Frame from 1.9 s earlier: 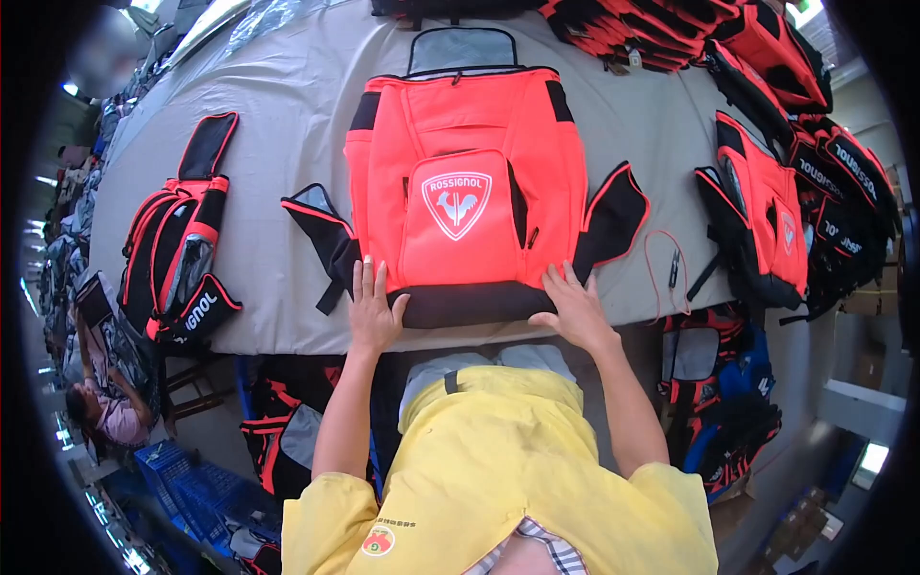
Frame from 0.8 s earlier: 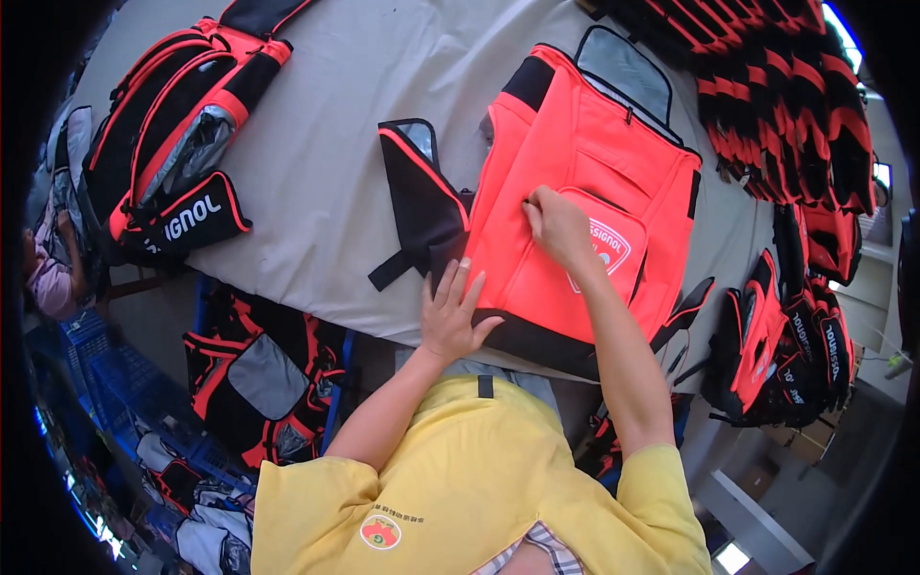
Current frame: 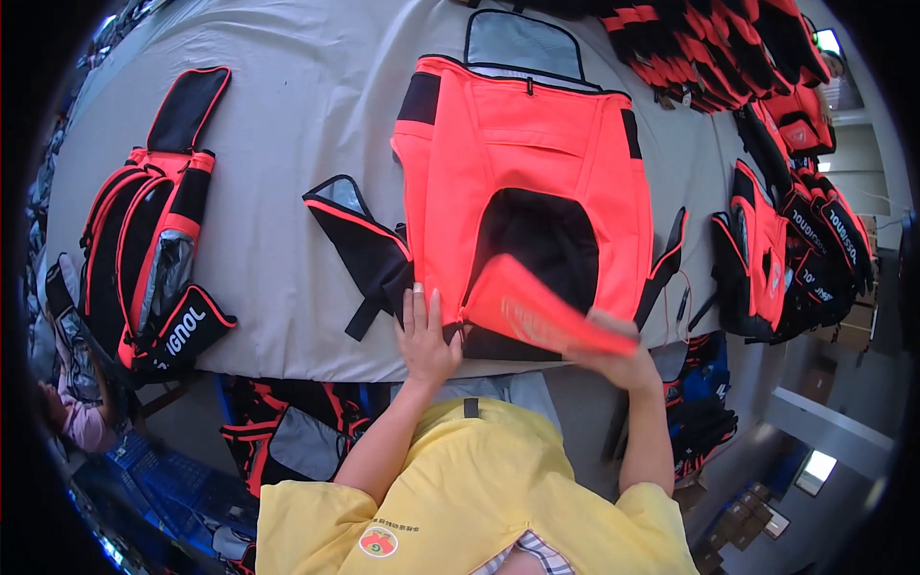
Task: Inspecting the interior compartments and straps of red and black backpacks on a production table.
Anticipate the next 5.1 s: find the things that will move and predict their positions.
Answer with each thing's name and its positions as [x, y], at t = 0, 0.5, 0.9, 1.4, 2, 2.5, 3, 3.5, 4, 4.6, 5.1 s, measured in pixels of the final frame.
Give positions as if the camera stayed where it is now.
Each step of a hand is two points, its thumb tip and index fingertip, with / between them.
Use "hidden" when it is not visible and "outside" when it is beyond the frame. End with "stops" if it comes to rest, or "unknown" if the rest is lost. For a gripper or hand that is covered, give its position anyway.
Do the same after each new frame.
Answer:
red and black Rossignol backpack: [520, 208] [547, 221] [552, 227] [536, 213] [517, 216] [542, 210] [520, 192] [522, 196] [492, 245] [506, 214] [497, 206]
left hand: [461, 333]/[436, 293] [436, 312]/[430, 277] [439, 302]/[440, 289] [552, 348]/[551, 316] [527, 346]/[524, 319] [534, 341]/[534, 309] [543, 329]/[530, 329] [488, 334]/[512, 309] [498, 205]/[463, 151] [517, 206]/[506, 174] [513, 188]/[505, 146]
right hand: [568, 353]/[563, 328] [564, 391]/[559, 379] [560, 391]/[557, 378] [532, 244]/[531, 219] [529, 298]/[529, 298] [535, 365]/[536, 362] [502, 222]/[499, 208] [575, 211]/[558, 210] [536, 273]/[536, 242] [497, 140]/[502, 134] [626, 132]/[632, 132]

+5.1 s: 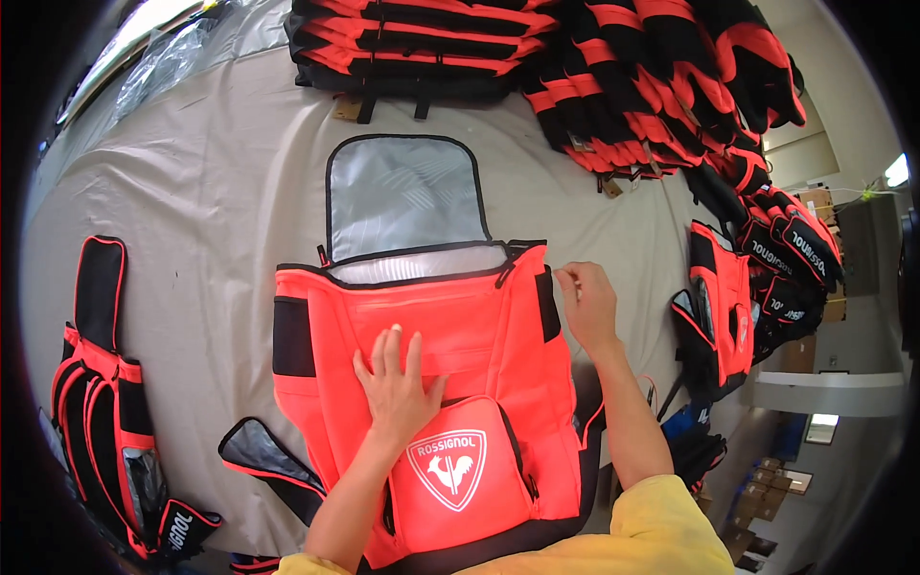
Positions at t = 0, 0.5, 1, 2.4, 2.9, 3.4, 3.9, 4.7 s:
red and black Rossignol backpack: [428, 410] [433, 411] [440, 428] [450, 445] [443, 450] [451, 440] [454, 436] [474, 441]
left hand: [442, 377]/[423, 333] [426, 350]/[389, 336] [499, 471]/[465, 475] [428, 495]/[431, 476] [408, 490]/[414, 471] [415, 480]/[420, 464] [409, 475]/[414, 460] [393, 335]/[376, 285]
right hand: [566, 274]/[572, 271] [467, 344]/[494, 319] [502, 447]/[535, 428] [502, 460]/[520, 447] [507, 465]/[508, 451] outside unknown

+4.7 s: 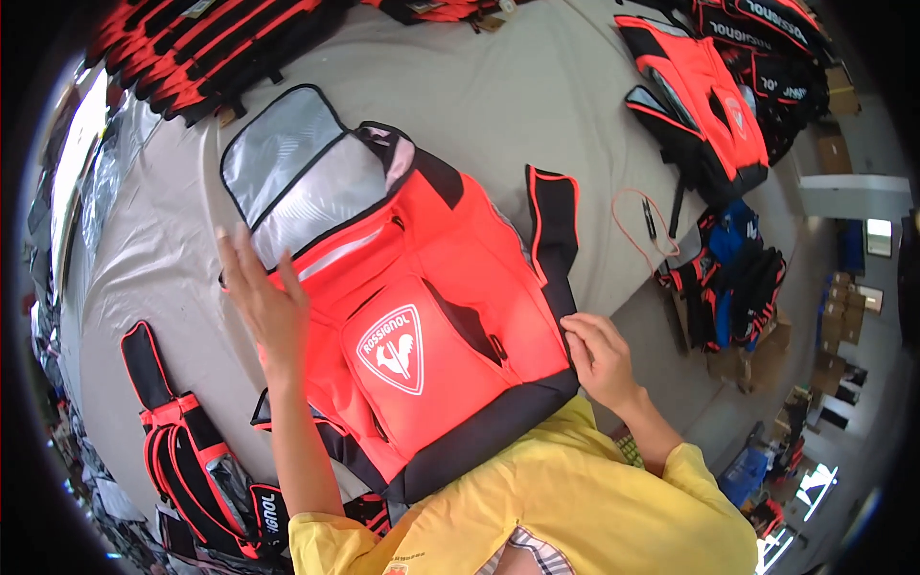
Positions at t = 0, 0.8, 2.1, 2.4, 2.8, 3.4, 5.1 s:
red and black Rossignol backpack: [414, 316] [409, 321] [753, 90] [697, 107] [717, 104] [687, 92] [708, 78]
red and black Rossignol backpack: [198, 474] [198, 474] [198, 474] [198, 474] [198, 474] [198, 474] [368, 400]
left hand: [284, 253]/[243, 225] [357, 405]/[322, 397] [546, 277]/[538, 275] [454, 402]/[456, 403] [477, 426]/[475, 429] [487, 454]/[483, 458] [535, 391]/[539, 375]
right hand: [571, 339]/[565, 324] [485, 403]/[477, 396] [821, 158]/[810, 145] [743, 171]/[728, 173] [782, 148]/[771, 143] [740, 161]/[726, 168] [585, 316]/[579, 282]

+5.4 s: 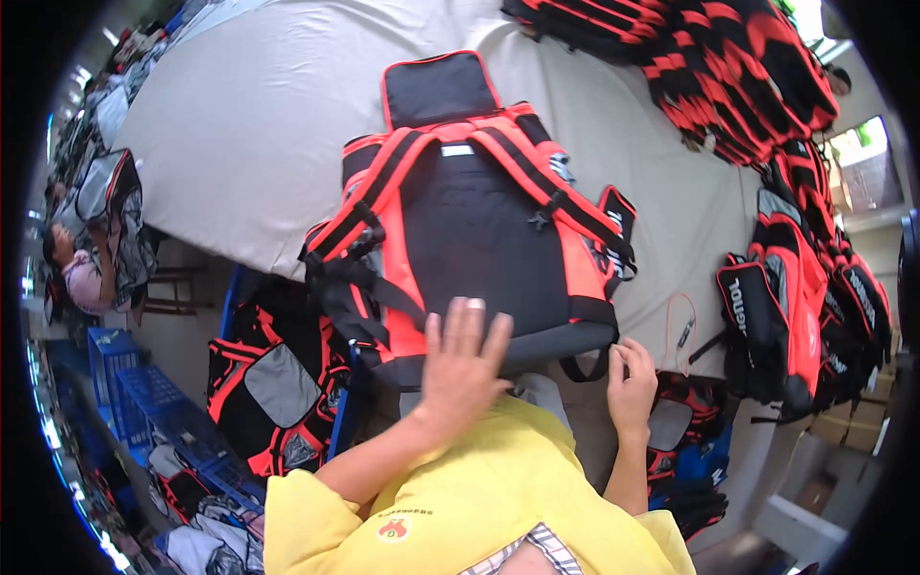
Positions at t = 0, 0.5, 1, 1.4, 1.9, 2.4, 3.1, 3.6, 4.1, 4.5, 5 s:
red and black Rossignol backpack: [474, 252] [499, 224] [464, 180] [471, 181] [442, 146] [442, 168] [440, 144] [455, 142] [455, 157] [456, 161] [466, 169]
left hand: [500, 372]/[504, 327] [476, 304]/[489, 280] [448, 323]/[453, 309] [419, 276]/[403, 238] [491, 256]/[481, 218] [455, 234]/[457, 232] [348, 248]/[343, 245] [426, 206]/[432, 184] [453, 203]/[450, 200] [441, 255]/[449, 225] [389, 218]/[395, 184]
right hand: [607, 352]/[613, 341] [575, 336]/[568, 309] [437, 247]/[456, 221] [558, 305]/[561, 309] [499, 170]/[524, 149] [483, 173]/[503, 144] [474, 220]/[490, 195] [471, 227]/[473, 206] [497, 228]/[481, 184] [484, 203]/[505, 195] [483, 209]/[485, 209]

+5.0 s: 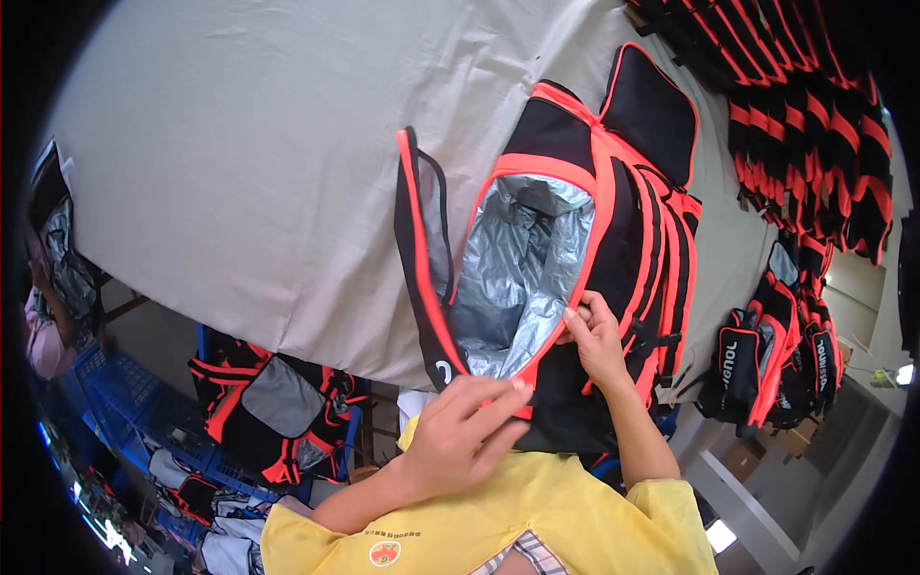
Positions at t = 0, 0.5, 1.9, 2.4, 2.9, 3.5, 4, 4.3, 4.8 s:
red and black Rossignol backpack: [568, 273] [568, 275] [588, 286] [592, 271] [581, 257] [566, 264] [588, 269] [580, 272] [583, 275]
left hand: [516, 432]/[530, 398] [708, 487]/[744, 466] [538, 219]/[517, 176] [519, 189]/[520, 151] [513, 197]/[509, 157] [507, 197]/[505, 155] [512, 192]/[509, 152] [504, 192]/[505, 150] [515, 194]/[517, 153]
right hand: [567, 307]/[563, 296] [569, 308]/[567, 295] [526, 278]/[550, 240] [673, 170]/[669, 168] [625, 155]/[622, 160] [648, 137]/[648, 126] [651, 218]/[650, 210] [635, 236]/[634, 230] [646, 237]/[641, 234]

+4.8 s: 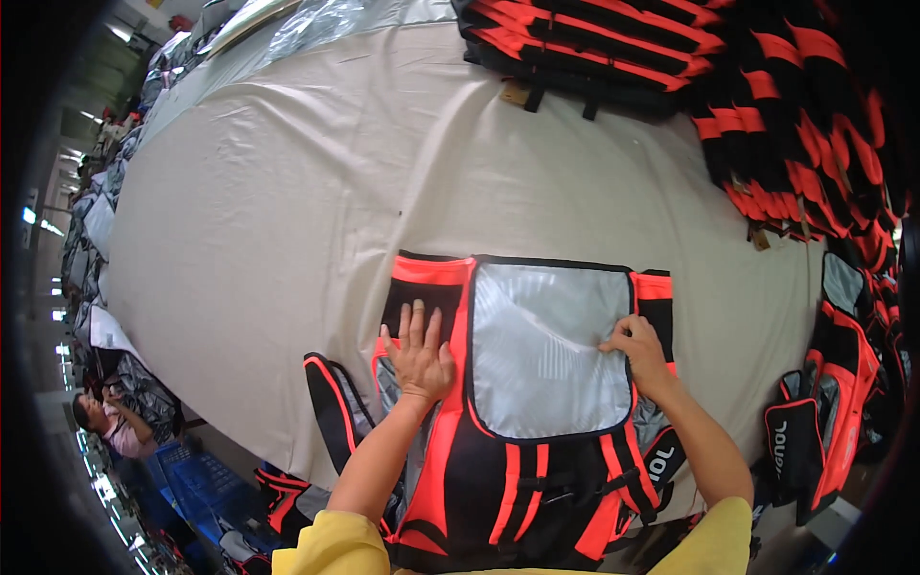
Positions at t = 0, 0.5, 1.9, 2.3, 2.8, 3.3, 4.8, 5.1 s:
red and black Rossignol backpack: [525, 417] [507, 417] [504, 426] [507, 418] [507, 463] [517, 414] [513, 510] [505, 497]
left hand: [444, 348]/[434, 310] [435, 331]/[425, 297] [448, 305]/[459, 288] [523, 367]/[476, 317] [433, 459]/[397, 382] [419, 312]/[458, 310] [563, 420]/[570, 400] [598, 411]/[599, 392]
right hand: [613, 351]/[605, 350] [629, 317]/[651, 290] [584, 421]/[619, 408] [594, 425]/[631, 407] [641, 460]/[682, 422] [629, 338]/[597, 330] [605, 469]/[619, 433] [483, 561]/[497, 541]

